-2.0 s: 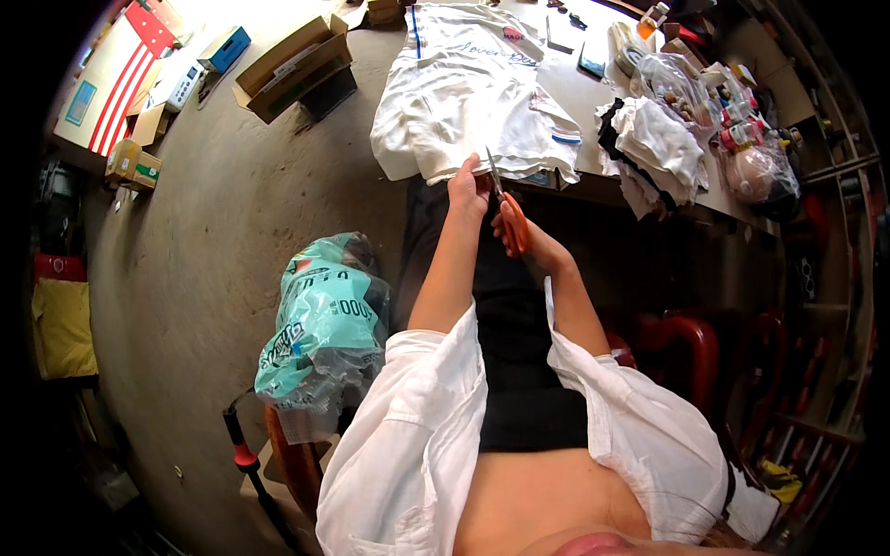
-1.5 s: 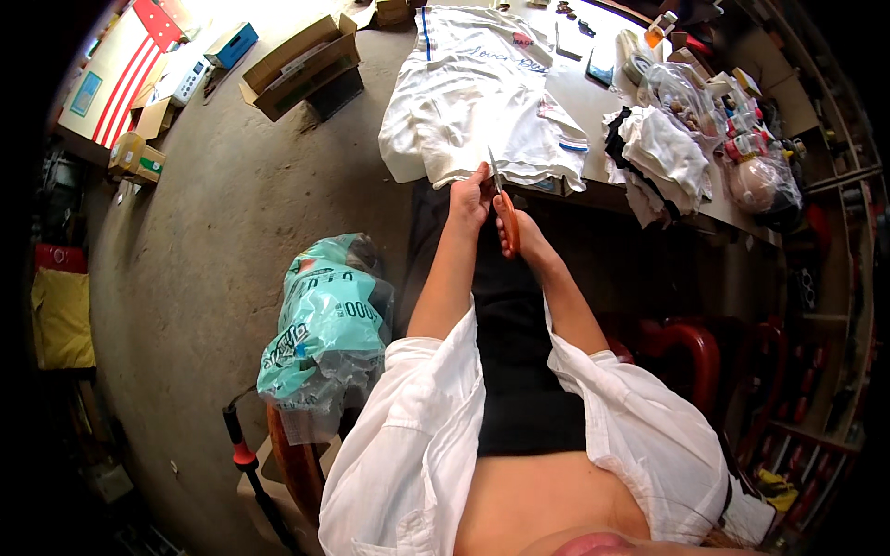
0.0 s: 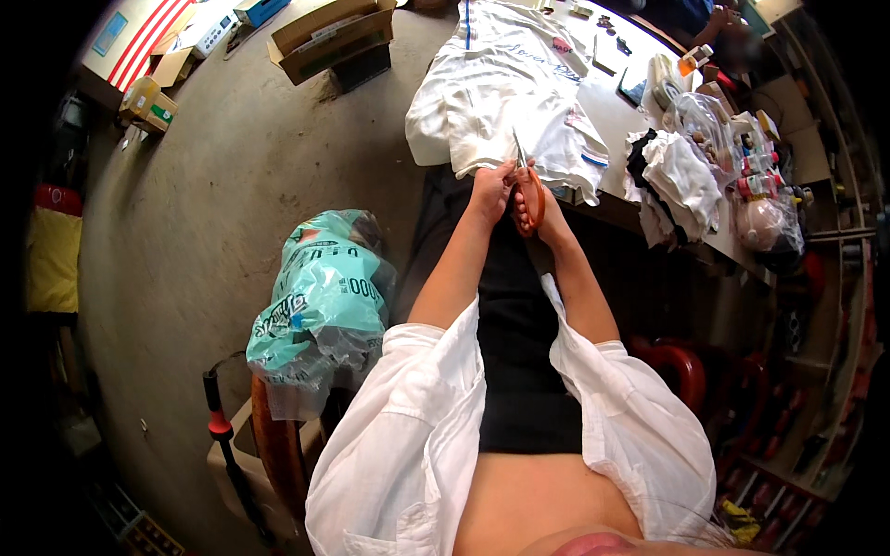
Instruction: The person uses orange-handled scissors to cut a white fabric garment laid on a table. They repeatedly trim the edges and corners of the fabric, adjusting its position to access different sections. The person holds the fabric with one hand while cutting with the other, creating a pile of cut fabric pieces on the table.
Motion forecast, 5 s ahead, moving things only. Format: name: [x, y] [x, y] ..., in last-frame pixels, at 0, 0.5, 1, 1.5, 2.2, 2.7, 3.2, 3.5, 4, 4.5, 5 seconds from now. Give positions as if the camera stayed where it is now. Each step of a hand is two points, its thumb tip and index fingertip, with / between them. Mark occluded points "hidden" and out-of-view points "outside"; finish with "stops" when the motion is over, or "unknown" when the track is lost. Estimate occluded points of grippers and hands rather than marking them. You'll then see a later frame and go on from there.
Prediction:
orange-handled scissors: [528, 178] [532, 167] [532, 167] [539, 161] [533, 153] [533, 143] [540, 137] [539, 143] [537, 146] [523, 157] [509, 160]
white T-shirt with blue lettering: [503, 95] [497, 90] [500, 90] [496, 88] [494, 86] [488, 84] [490, 86] [490, 90] [499, 87] [506, 89] [497, 93]
left hand: [509, 158]/[523, 162] [517, 166]/[519, 168] [510, 150]/[519, 153] [506, 147]/[522, 150] [514, 157]/[519, 163] [510, 168]/[524, 170] [499, 165]/[500, 174] [515, 158]/[500, 146] [473, 121]/[448, 116] [441, 99]/[426, 93] [489, 140]/[477, 132]
right hand: [527, 170]/[519, 198] [534, 154]/[526, 183] [530, 163]/[526, 187] [548, 157]/[524, 183] [538, 140]/[531, 170] [535, 130]/[534, 161] [543, 131]/[529, 161] [541, 134]/[531, 166] [539, 137]/[527, 169] [527, 148]/[514, 179] [506, 151]/[502, 183]

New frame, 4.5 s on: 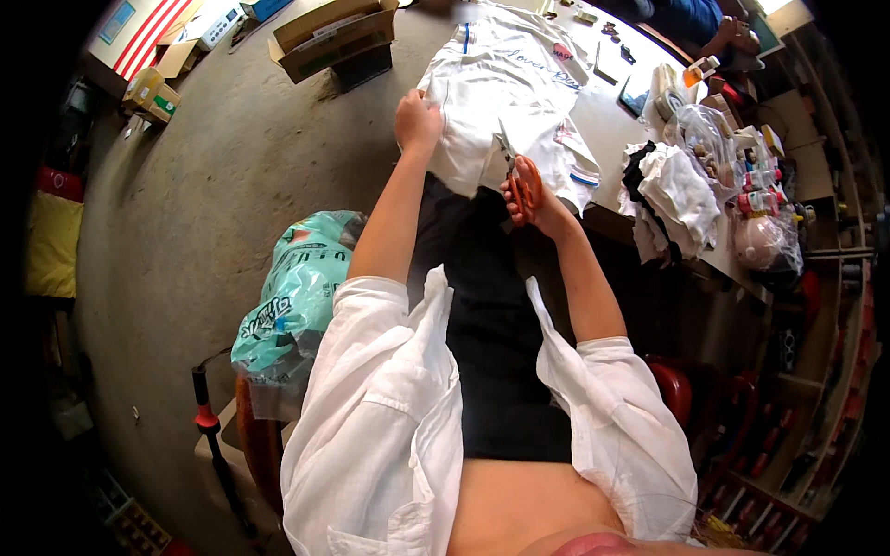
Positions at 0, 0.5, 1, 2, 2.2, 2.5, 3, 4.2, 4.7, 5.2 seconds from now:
orange-handled scissors: [516, 168] [502, 171] [504, 167] [509, 171] [509, 173] [499, 151] [506, 151] [513, 135] stops
white T-shirt with blue lettering: [503, 97] [489, 101] [472, 96] stops
left hand: [437, 106]/[422, 98] [484, 149]/[472, 140] [478, 142]/[479, 141] [494, 142]/[490, 142] [494, 143]/[491, 146] [489, 147]/[490, 148] [491, 143]/[482, 141] [499, 143]/[496, 147] [496, 139]/[484, 128] [498, 133]/[506, 133]
right hand: [520, 159]/[506, 190] [499, 162]/[494, 194] [496, 148]/[487, 167] [501, 148]/[493, 172] [500, 147]/[494, 175] [496, 137]/[496, 169] [504, 140]/[505, 169] [512, 119]/[513, 158] [516, 127]/[514, 158] [507, 125]/[513, 156]

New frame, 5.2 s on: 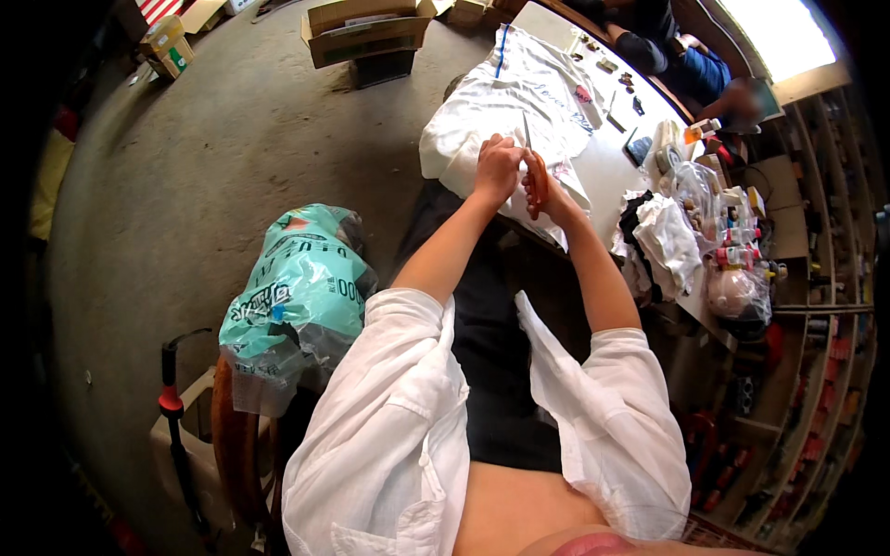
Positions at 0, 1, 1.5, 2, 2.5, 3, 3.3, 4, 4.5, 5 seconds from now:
orange-handled scissors: [533, 164] [534, 151] [543, 143] [579, 137] [590, 179] [588, 186] [578, 178] [585, 181] stops
white T-shirt with blue lettering: [509, 120] [514, 118] [520, 123] [518, 127] [521, 132] [522, 134] [522, 134] [522, 134] [522, 134] [514, 132]
white fabric piece: hidden hidden hidden hidden hidden hidden hidden [644, 94] [669, 242] [667, 237]
left hand: [515, 159]/[522, 161] [511, 152]/[510, 153] [514, 152]/[511, 157] [498, 164]/[495, 163] [485, 160]/[478, 148] [465, 147]/[456, 137] [442, 140]/[435, 134] [659, 119]/[650, 105] [645, 279]/[643, 269] [487, 169]/[473, 153]
right hand: [529, 154]/[526, 184] [532, 132]/[531, 164] [554, 125]/[533, 156] [580, 123]/[570, 151] [583, 180]/[591, 194] [585, 192]/[596, 191] [577, 187]/[590, 188] stops

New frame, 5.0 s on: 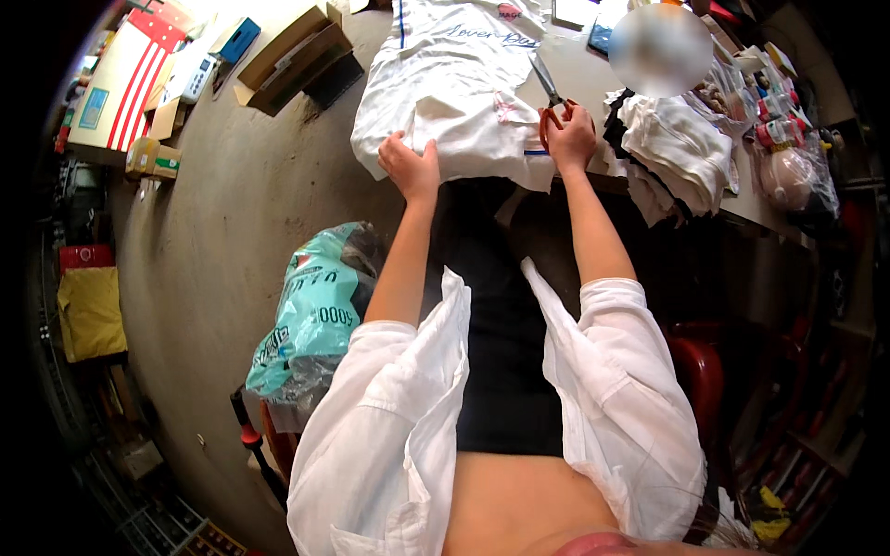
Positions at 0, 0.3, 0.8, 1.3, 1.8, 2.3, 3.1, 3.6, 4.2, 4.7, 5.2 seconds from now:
orange-handled scissors: [555, 103] [542, 107] [564, 95] [589, 170] [531, 240] [516, 239] [512, 228] [509, 227] [506, 226] [516, 214] [522, 207]
white T-shirt with blue lettering: [456, 86] [452, 86] [453, 91] [462, 100] [461, 96] [458, 99] [458, 100] [453, 101] [450, 101] stops
left hand: [433, 140]/[408, 134] [447, 157]/[423, 158] [445, 162]/[450, 162] [460, 184]/[474, 175] [498, 177]/[495, 173] [503, 178]/[499, 179] [500, 177]/[498, 176] [495, 174]/[498, 175] [490, 169]/[502, 168] [499, 173]/[517, 177] [506, 181]/[520, 183]
right hand: [546, 113]/[566, 110] [537, 120]/[557, 109] [553, 101]/[572, 111] [575, 158]/[573, 172] [523, 235]/[523, 249] [510, 232]/[504, 252] [500, 224]/[509, 246] [498, 228]/[512, 249] [500, 222]/[504, 246] [512, 205]/[511, 235] [515, 201]/[515, 225]

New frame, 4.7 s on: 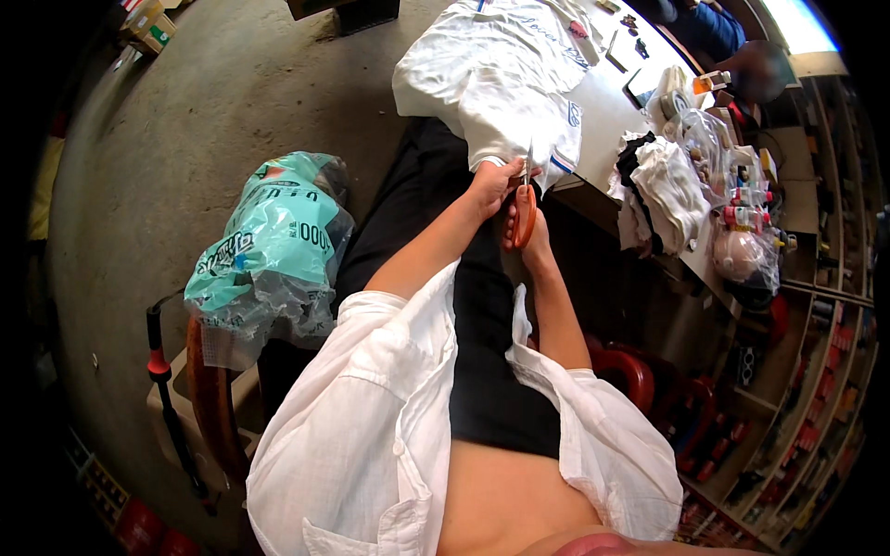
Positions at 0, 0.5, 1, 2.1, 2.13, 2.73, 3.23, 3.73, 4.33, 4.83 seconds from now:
orange-handled scissors: [526, 197] [531, 193] [531, 185] [547, 168] [546, 168] [547, 160] [554, 154] [552, 152] [545, 158] [561, 149]
white fabric piece: hidden hidden hidden [507, 153] [507, 153] [504, 157] [508, 159] [506, 151] [499, 130] [535, 106]
left hand: [518, 157]/[531, 167] [521, 166]/[531, 173] [517, 175]/[518, 172] [512, 201]/[519, 186] [512, 202]/[519, 186] [510, 211]/[514, 196] [509, 217]/[513, 203] [507, 206]/[508, 189] [487, 175]/[462, 163] [519, 142]/[524, 132]
right hand: [527, 188]/[512, 214] [529, 185]/[516, 207] [540, 173]/[522, 201] [558, 151]/[537, 182] [559, 151]/[539, 182] [558, 144]/[538, 175] [567, 141]/[542, 171] [564, 135]/[540, 166] [556, 144]/[536, 175] [584, 139]/[545, 171]

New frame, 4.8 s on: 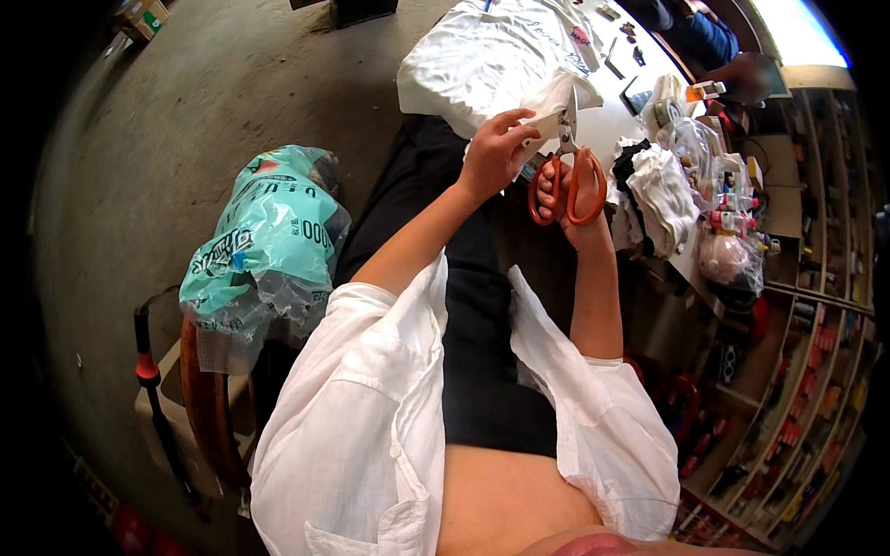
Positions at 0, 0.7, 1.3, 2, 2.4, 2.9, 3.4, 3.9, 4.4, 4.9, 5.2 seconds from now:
orange-handled scissors: [569, 156] [582, 146] [578, 161] [531, 132] [531, 146] [525, 151] [548, 143] [626, 163] [626, 195] [623, 231] [628, 228]
white T-shirt with blue lettering: [495, 69] [501, 65] [532, 53] [528, 57] [531, 64] [536, 65] [543, 67] [523, 22] stops
white fabric piece: [542, 111] [556, 110] [546, 118] [508, 113] [505, 124] [507, 130] [514, 129] [582, 121] [541, 147] [560, 197] [546, 210]
left hand: [525, 145]/[530, 136] [545, 145]/[545, 134] [527, 113]/[528, 99] [486, 109]/[491, 106] [482, 143]/[486, 140] [477, 152]/[477, 149] [480, 143]/[484, 139] [552, 119]/[542, 71] [561, 121]/[583, 99] [547, 154]/[559, 139] [578, 149]/[584, 134]
right hand: [592, 147]/[551, 176] [615, 137]/[566, 160] [620, 154]/[563, 161] [568, 130]/[513, 119] [558, 146]/[514, 148] [546, 140]/[518, 157] [570, 136]/[528, 153] [672, 186]/[607, 203] [680, 239]/[594, 233] [678, 287]/[591, 257] [672, 274]/[589, 228]

